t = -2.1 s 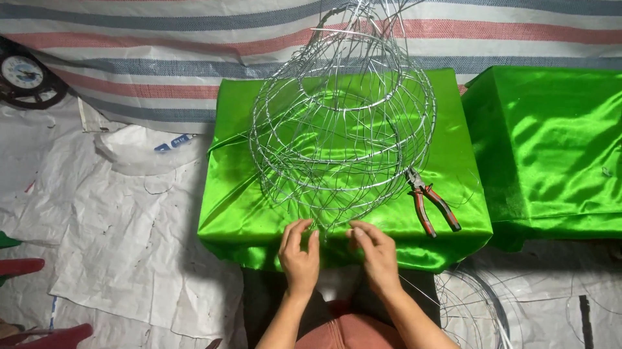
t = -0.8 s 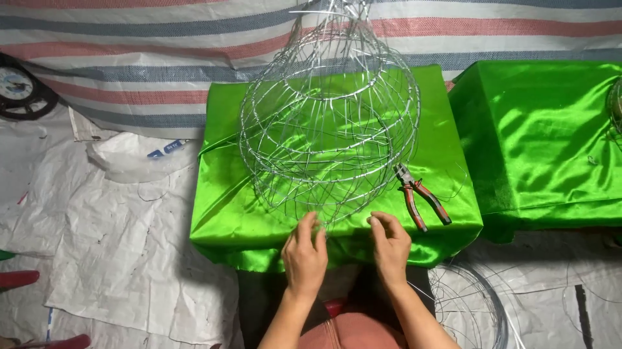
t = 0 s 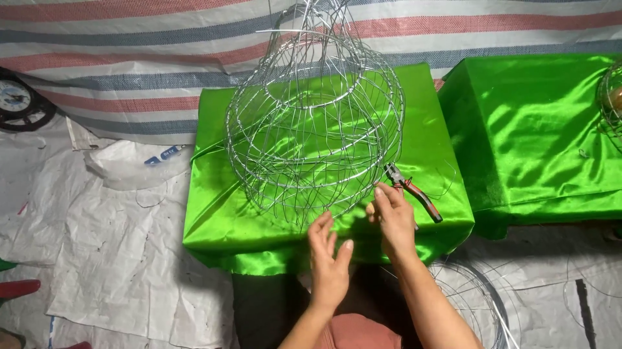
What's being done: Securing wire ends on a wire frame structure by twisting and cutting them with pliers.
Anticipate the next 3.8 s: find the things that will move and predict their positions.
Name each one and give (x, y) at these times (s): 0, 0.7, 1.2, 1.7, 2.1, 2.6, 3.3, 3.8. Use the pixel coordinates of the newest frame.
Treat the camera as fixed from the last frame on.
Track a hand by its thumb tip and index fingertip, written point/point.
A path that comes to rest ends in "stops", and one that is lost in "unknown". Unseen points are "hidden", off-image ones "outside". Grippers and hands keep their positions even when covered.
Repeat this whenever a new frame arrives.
left hand: (349, 243)/(329, 217) (349, 240)/(313, 213) (314, 241)/(301, 216) (312, 237)/(304, 229) (309, 229)/(299, 218) (317, 221)/(314, 218) (322, 213)/(324, 218) (333, 242)/(319, 230)
right hand: (376, 192)/(376, 183) (346, 191)/(348, 193) (344, 191)/(348, 193) (353, 198)/(362, 182) (346, 213)/(341, 213) (341, 203)/(342, 209) (333, 205)/(337, 214) (370, 208)/(369, 206)

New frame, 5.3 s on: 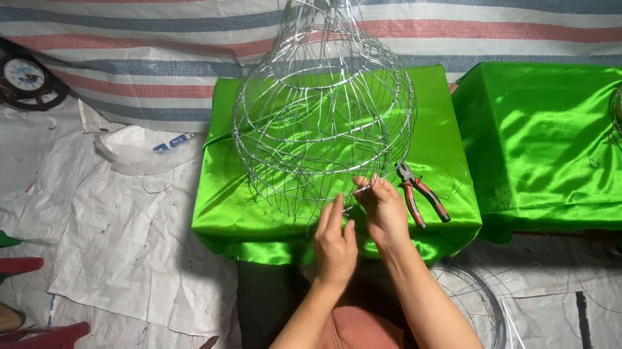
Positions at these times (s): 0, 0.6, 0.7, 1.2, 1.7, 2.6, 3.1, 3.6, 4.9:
silver wire cage frame: (325, 111) (329, 107) (327, 105) (329, 110) (327, 111) (335, 109) stops
left hand: (349, 220)/(340, 193) (339, 225)/(324, 201) (344, 223)/(330, 201) (328, 219)/(315, 200) (348, 215)/(337, 184) (324, 208)/(324, 198) (319, 189)/(319, 187) (333, 163)/(314, 154) (318, 143)/(327, 131)
right hand: (373, 182)/(374, 183) (378, 177)/(380, 179) (378, 176)/(378, 178) (379, 181)/(379, 179) (381, 173)/(377, 181) (399, 165)/(395, 173) (398, 164)/(391, 173) (401, 168)/(396, 175) (414, 195)/(423, 197)

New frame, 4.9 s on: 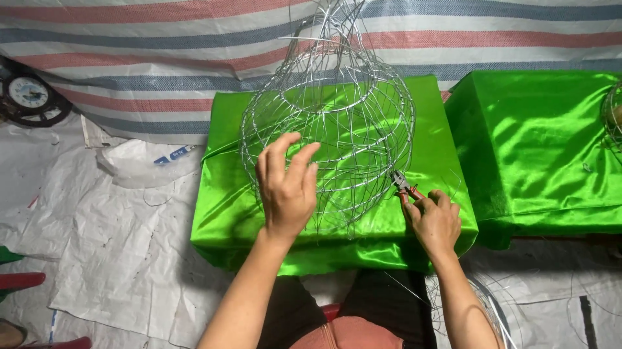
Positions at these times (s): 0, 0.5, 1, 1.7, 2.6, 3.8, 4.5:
red and black pliers: (410, 194) (412, 194) (409, 197) (409, 197) (434, 234) (367, 182) (367, 183)
left hand: (308, 160)/(316, 148) (296, 219)/(295, 208) (312, 248)/(312, 236) (338, 231)/(327, 207) (321, 232)/(319, 221) (348, 213)/(320, 188) (354, 208)/(334, 192)
right hand: (408, 205)/(418, 207) (406, 211)/(416, 209) (404, 213)/(409, 205) (411, 211)/(421, 208) (422, 267)/(418, 255) (399, 179)/(377, 156) (395, 184)/(387, 164)

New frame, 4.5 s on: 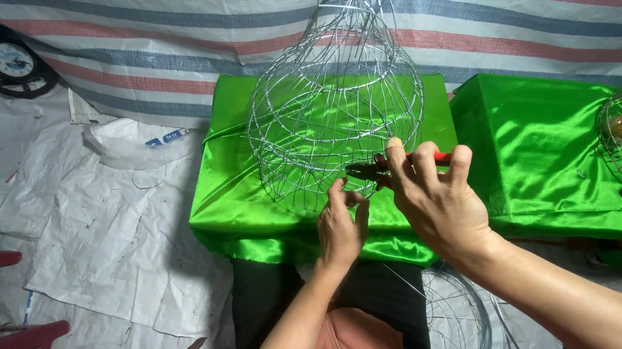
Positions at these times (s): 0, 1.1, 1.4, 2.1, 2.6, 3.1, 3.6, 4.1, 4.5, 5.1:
red and black pliers: (391, 168) (424, 190) stops
left hand: (366, 196)/(346, 179) (314, 212)/(310, 199) (318, 216)/(316, 204) (345, 190)/(326, 184) (359, 184)/(339, 178) (347, 178)/(341, 180) (337, 183)/(343, 170) (336, 186)/(336, 172) (338, 183)/(334, 173) (301, 232)/(294, 221)
right hand: (416, 171)/(408, 151) (365, 233)/(364, 221) (347, 227)/(338, 218) (343, 211)/(336, 214) (340, 243)/(337, 233) (369, 166)/(376, 175) (368, 168)/(378, 177) (353, 220)/(350, 214) (343, 232)/(343, 218) (339, 209)/(336, 209)

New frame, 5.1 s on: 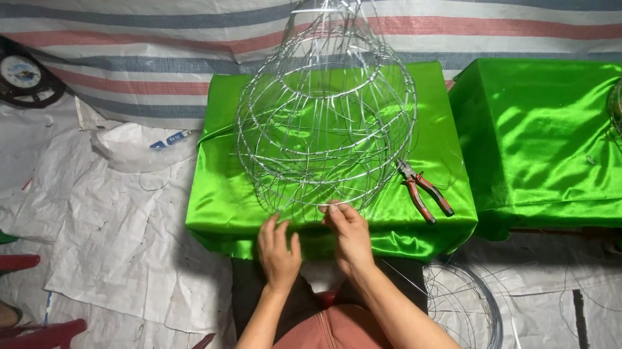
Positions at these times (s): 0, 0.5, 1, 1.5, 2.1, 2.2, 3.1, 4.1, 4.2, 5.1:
left hand: (294, 232)/(287, 221) (316, 230)/(310, 217) (338, 207)/(318, 203) (329, 212)/(320, 206) (323, 211)/(320, 203) (319, 213)/(320, 205) (307, 222)/(312, 220) (313, 221)/(301, 208) (312, 223)/(303, 219) (318, 229)/(320, 224)
right hand: (330, 208)/(327, 208) (343, 206)/(339, 206) (338, 204)/(336, 206) (343, 204)/(337, 202) (338, 204)/(334, 203) (338, 205)/(336, 204) (344, 204)/(342, 204) (341, 207)/(340, 207) (342, 207)/(339, 207) (341, 238)/(336, 228)

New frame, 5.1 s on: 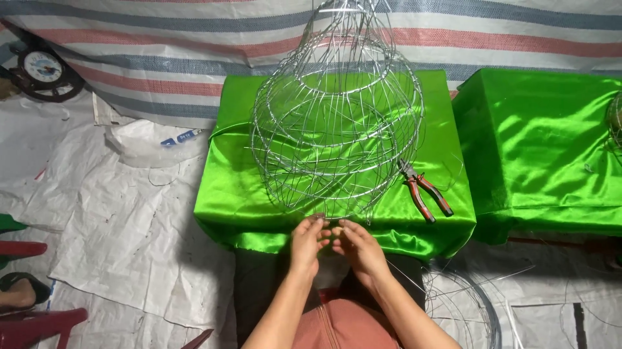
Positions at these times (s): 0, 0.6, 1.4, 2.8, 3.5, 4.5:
left hand: (321, 221)/(324, 217) (323, 212)/(324, 219) (327, 210)/(328, 213) (340, 236)/(344, 245) (338, 239)/(347, 235) (335, 245)/(327, 258)
right hand: (343, 230)/(339, 222) (334, 206)/(327, 213) (327, 196)/(324, 194) (340, 255)/(332, 250) (335, 249)/(328, 254) (340, 227)/(347, 235)

